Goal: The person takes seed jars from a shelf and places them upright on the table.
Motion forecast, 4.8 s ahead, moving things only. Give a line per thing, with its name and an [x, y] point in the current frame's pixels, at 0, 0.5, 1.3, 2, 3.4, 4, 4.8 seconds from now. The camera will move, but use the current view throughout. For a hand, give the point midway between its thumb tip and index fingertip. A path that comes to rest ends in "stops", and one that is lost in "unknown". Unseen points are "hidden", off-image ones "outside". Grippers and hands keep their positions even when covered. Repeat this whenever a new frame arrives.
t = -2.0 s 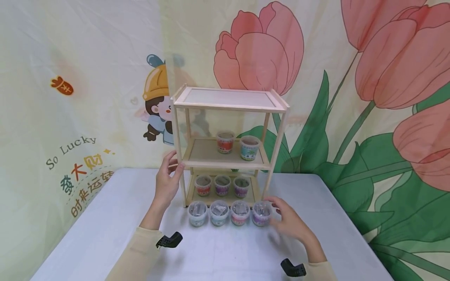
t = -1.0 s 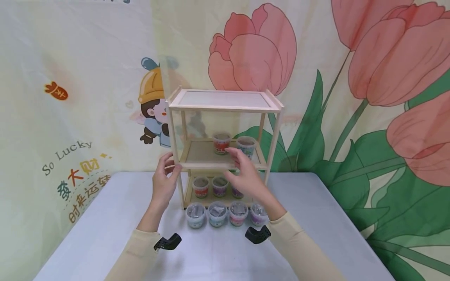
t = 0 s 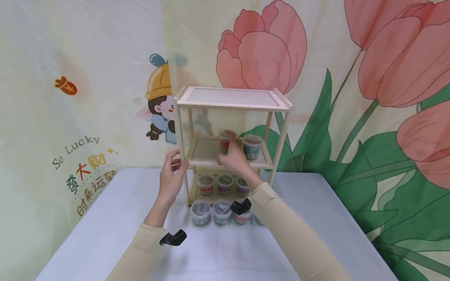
seed jar with red label: [225, 143] [224, 142] [222, 143] [219, 146] [225, 153] [236, 155] [246, 157]
right hand: [221, 142] [220, 141] [217, 143] [214, 146] [221, 156] [231, 160] [242, 162]

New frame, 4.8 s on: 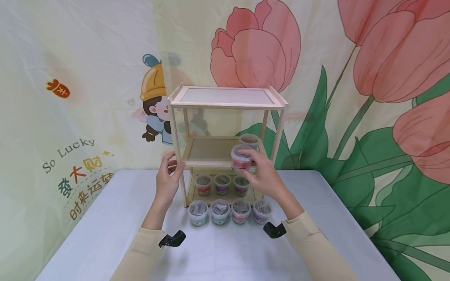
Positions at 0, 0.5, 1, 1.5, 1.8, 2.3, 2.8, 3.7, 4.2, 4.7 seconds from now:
seed jar with red label: [242, 157] [251, 160] [261, 165] [275, 175] [279, 183] [282, 194] [283, 200] [282, 210] [283, 211] [281, 215]
right hand: [238, 162] [247, 164] [258, 170] [272, 181] [277, 187] [280, 196] [281, 204] [280, 213] [281, 215] [286, 214]

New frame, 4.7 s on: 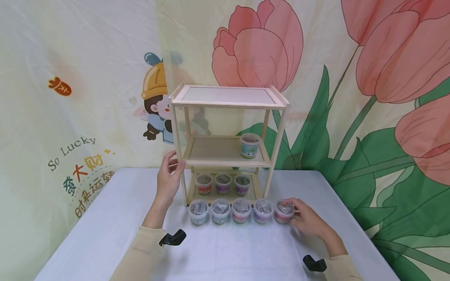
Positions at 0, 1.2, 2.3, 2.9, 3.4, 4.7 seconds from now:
seed jar with teal label: [250, 145] [250, 145] [249, 146] [248, 147] [247, 147] [219, 203]
right hand: [286, 213] [255, 156] [244, 143] [244, 145] [242, 146] [213, 205]

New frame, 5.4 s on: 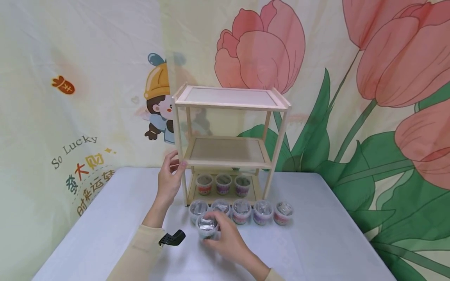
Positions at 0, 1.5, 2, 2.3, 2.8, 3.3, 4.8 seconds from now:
right hand: [202, 231] [205, 235] [219, 218] [219, 198] [211, 181] [202, 180] [197, 181]

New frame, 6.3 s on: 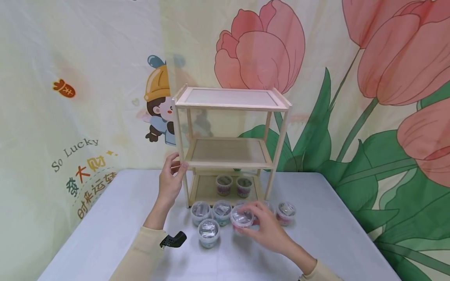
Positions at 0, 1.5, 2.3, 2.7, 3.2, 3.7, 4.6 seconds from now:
seed jar with pink-red label: [242, 219] [233, 232] stops
right hand: [236, 222] [228, 236] [232, 236] [233, 236] [240, 224] [239, 202] [228, 181]

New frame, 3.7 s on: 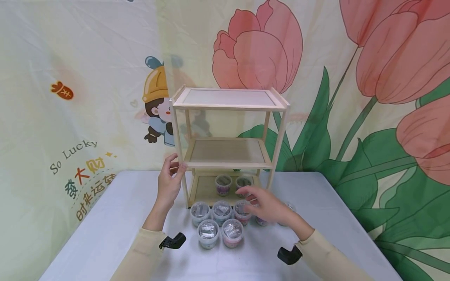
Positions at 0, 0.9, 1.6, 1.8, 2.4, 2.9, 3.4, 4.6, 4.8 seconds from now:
seed jar with purple label: [224, 185] [224, 185] [223, 185] [223, 185] [222, 184] [219, 182] [224, 180] [246, 197] [252, 202]
right hand: [238, 202] [227, 182] [219, 182] [218, 185] [218, 188] [215, 184] [218, 182] [242, 200] [247, 206]

